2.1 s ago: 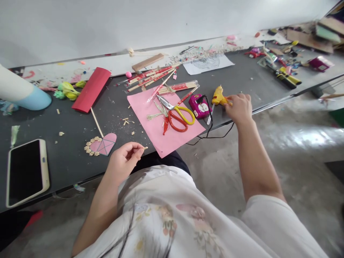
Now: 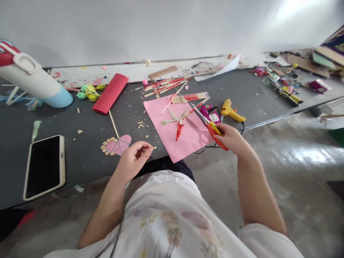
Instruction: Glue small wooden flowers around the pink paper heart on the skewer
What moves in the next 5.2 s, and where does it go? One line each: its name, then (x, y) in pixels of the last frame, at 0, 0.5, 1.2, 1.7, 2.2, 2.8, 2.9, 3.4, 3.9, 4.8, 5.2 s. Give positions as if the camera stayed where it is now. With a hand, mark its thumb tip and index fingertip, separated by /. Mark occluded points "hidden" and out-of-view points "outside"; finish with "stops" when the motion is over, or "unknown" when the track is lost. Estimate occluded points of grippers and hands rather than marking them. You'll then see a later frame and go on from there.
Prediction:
red and yellow scissors: (210, 126) (211, 128) (210, 130) (235, 117) (227, 130) (219, 145) (212, 149) (185, 161) (179, 159) (175, 158) (175, 159)
short wooden stick piece: (154, 148) (166, 150) (179, 145) (177, 149) (172, 151) (174, 135) (175, 135) (168, 135) (165, 138) (162, 137) (162, 139)
left hand: (153, 148)/(152, 150) (165, 150)/(163, 152) (179, 146)/(177, 147) (176, 149)/(176, 150) (169, 151)/(170, 152) (174, 138)/(173, 138) (174, 137)/(171, 138) (167, 138)/(165, 138) (164, 141)/(161, 140) stops
right hand: (213, 137)/(209, 131) (203, 139)/(211, 133) (207, 139)/(215, 134) (228, 128)/(242, 123) unknown

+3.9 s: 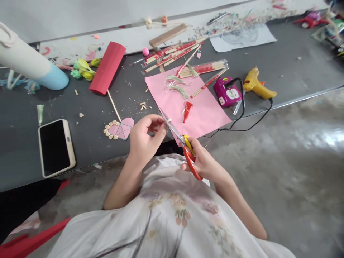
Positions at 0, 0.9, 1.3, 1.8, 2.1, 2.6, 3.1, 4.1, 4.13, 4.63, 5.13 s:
red and yellow scissors: (185, 144) (181, 144) (181, 144) (180, 146) (181, 147) (180, 148) (178, 154) (168, 158) (168, 157) (203, 145) (195, 114)
short wooden stick piece: (169, 120) (166, 120) (165, 121) (165, 120) (169, 124) (167, 127) (166, 130) (154, 137) (153, 137) hidden hidden
left hand: (167, 124)/(164, 123) (166, 122)/(163, 122) (166, 123)/(163, 123) (164, 123)/(163, 125) (166, 128)/(166, 128) (164, 130)/(164, 130) (164, 133)/(163, 132) (151, 140)/(153, 140) (151, 140)/(153, 141) (164, 140)/(172, 136) (169, 147)/(178, 143)
right hand: (176, 166)/(181, 144) (177, 155)/(176, 148) (177, 154)/(176, 151) (174, 157)/(175, 149) (173, 160)/(175, 145) (171, 158)/(180, 152) (175, 161)/(172, 163) (164, 170)/(162, 165) (165, 168)/(162, 165) (203, 153)/(192, 153) (198, 113)/(188, 123)

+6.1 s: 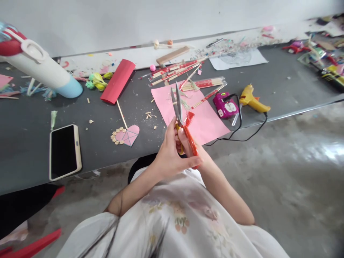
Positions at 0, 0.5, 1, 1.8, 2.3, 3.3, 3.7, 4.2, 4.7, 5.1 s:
red and yellow scissors: (181, 126) (174, 101) (175, 119) (174, 117) (168, 105) (171, 143) (170, 142) (169, 144) (168, 143) (171, 144)
short wooden stick piece: hidden hidden hidden hidden hidden (154, 120) (155, 121) (153, 120) (151, 118) (143, 114)
left hand: (202, 159)/(179, 118) (198, 136)/(200, 112) (194, 128)/(198, 122) (201, 134)/(207, 127) (185, 131)/(193, 118) (153, 123)/(154, 124) (154, 124)/(156, 125) (151, 121)/(153, 123) (151, 121)/(152, 123) (140, 117)/(140, 119)

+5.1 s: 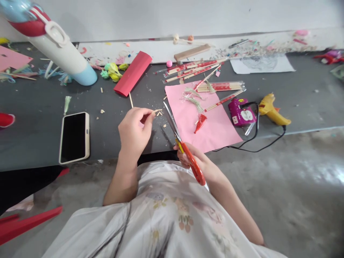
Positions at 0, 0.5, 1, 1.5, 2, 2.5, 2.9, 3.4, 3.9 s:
red and yellow scissors: (181, 145) (182, 150) (196, 142) (211, 140) (197, 140) (185, 145) stops
short wooden stick piece: (157, 111) (157, 113) (151, 121) (159, 126) (163, 119) (171, 118) (169, 119) stops
left hand: (153, 114)/(153, 115) (154, 116)/(154, 115) (150, 122)/(149, 126) (158, 127)/(158, 129) (162, 121)/(161, 121) (169, 120)/(168, 121) (167, 121)/(166, 124) (167, 124)/(165, 125) (165, 124)/(164, 126)
right hand: (179, 153)/(175, 152) (180, 159)/(181, 162) (196, 149)/(188, 151) (222, 141)/(201, 156) (200, 149)/(191, 150) (191, 165)/(179, 153) (183, 159)/(178, 153) (182, 157)/(177, 153) (180, 156)/(178, 155)

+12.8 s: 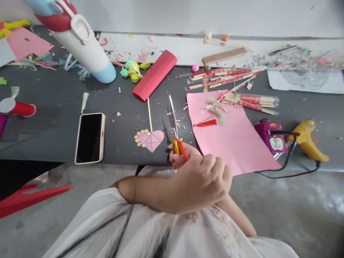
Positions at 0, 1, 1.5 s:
right hand: (185, 152)/(166, 155) (172, 149)/(172, 151) unknown

